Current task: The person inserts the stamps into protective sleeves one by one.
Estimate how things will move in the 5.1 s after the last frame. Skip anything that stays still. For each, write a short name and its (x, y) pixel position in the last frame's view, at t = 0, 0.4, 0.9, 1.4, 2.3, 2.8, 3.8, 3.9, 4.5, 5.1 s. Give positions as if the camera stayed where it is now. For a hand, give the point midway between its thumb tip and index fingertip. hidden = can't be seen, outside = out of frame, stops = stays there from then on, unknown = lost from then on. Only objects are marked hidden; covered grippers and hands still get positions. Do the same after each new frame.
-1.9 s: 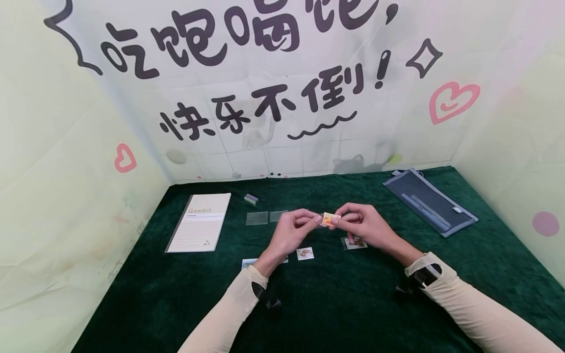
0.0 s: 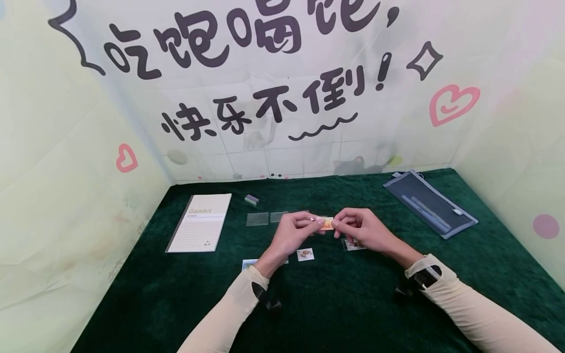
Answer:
orange stamp: (326, 224) (325, 225) (326, 226) (325, 227) (329, 232) (330, 242) (330, 248) stops
clear plastic sleeve: (323, 224) (324, 225) (324, 226) (324, 227) (328, 232) (330, 242) (330, 248) stops
left hand: (324, 222) (327, 224) (328, 225) (328, 225) (328, 227) (328, 238) (327, 244) (327, 244) (311, 221) (305, 214)
right hand: (335, 224) (334, 226) (334, 227) (334, 228) (336, 229) (334, 235) (333, 245) (333, 245) (319, 250) (306, 256)

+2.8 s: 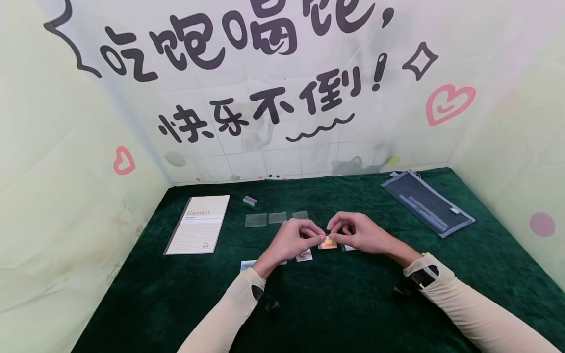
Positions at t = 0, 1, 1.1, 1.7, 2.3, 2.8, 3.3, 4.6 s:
white stamp with reddish picture: (304, 256) (304, 256) (304, 256) (304, 256) (303, 255) (305, 237) (314, 215) (313, 217)
left hand: (325, 239) (325, 244) (325, 244) (309, 222) (303, 215) (303, 215) (302, 219) (303, 220)
right hand: (332, 235) (331, 245) (331, 245) (317, 251) (304, 256) (307, 239) (315, 215) (315, 217)

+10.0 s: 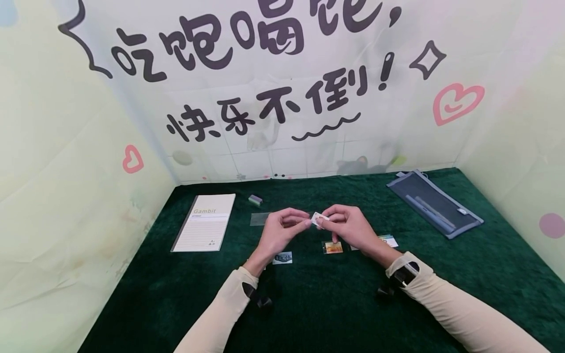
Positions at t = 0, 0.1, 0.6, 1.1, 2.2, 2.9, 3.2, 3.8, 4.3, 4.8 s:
white stamp with reddish picture: (320, 221) (319, 222) (317, 222) (315, 220) (312, 222) (312, 226) (313, 230) (308, 249) stops
clear plastic sleeve: (311, 222) (311, 222) (311, 222) (311, 220) (310, 222) (311, 226) (312, 230) (307, 249) stops
left hand: (309, 219) (309, 219) (309, 220) (308, 218) (310, 218) (312, 222) (310, 225) (305, 244) stops
right hand: (320, 220) (321, 220) (320, 220) (321, 218) (319, 222) (318, 223) (318, 228) (313, 243) (313, 247) (313, 249)

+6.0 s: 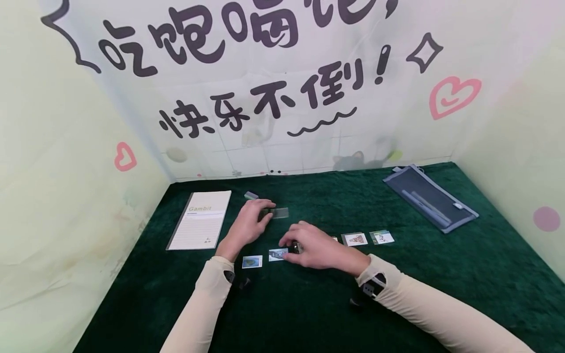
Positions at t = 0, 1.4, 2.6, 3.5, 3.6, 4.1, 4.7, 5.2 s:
blue-gray stamp: (278, 255) (278, 257) (313, 204) (313, 211) stops
clear plastic sleeve: (280, 213) (273, 212) (292, 210) stops
left hand: (275, 212) (277, 213) (292, 209) stops
right hand: (283, 253) (278, 257) (314, 203) (313, 210) stops

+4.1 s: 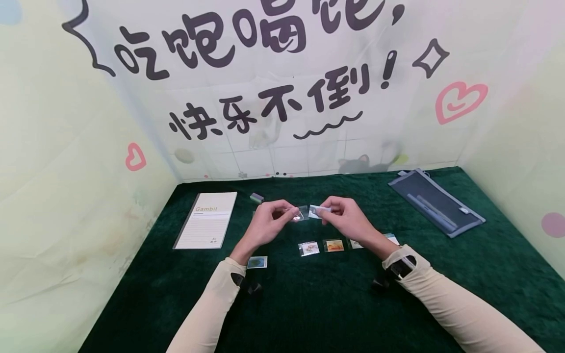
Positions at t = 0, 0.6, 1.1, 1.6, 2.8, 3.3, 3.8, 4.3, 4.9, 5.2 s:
blue-gray stamp: (319, 212) (318, 213) (315, 212) (311, 213) (307, 210) (306, 211) (306, 214) (309, 218) (286, 240) (282, 249)
clear plastic sleeve: (300, 213) (300, 213) (300, 210) (301, 212) (302, 210) (303, 211) (304, 214) (308, 218) (286, 240) (281, 249)
left hand: (299, 212) (299, 212) (300, 209) (305, 212) (305, 208) (307, 210) (308, 212) (304, 212) (285, 235) (280, 246)
right hand: (318, 212) (318, 213) (316, 212) (315, 212) (318, 210) (316, 212) (315, 212) (315, 215) (289, 237) (284, 246)

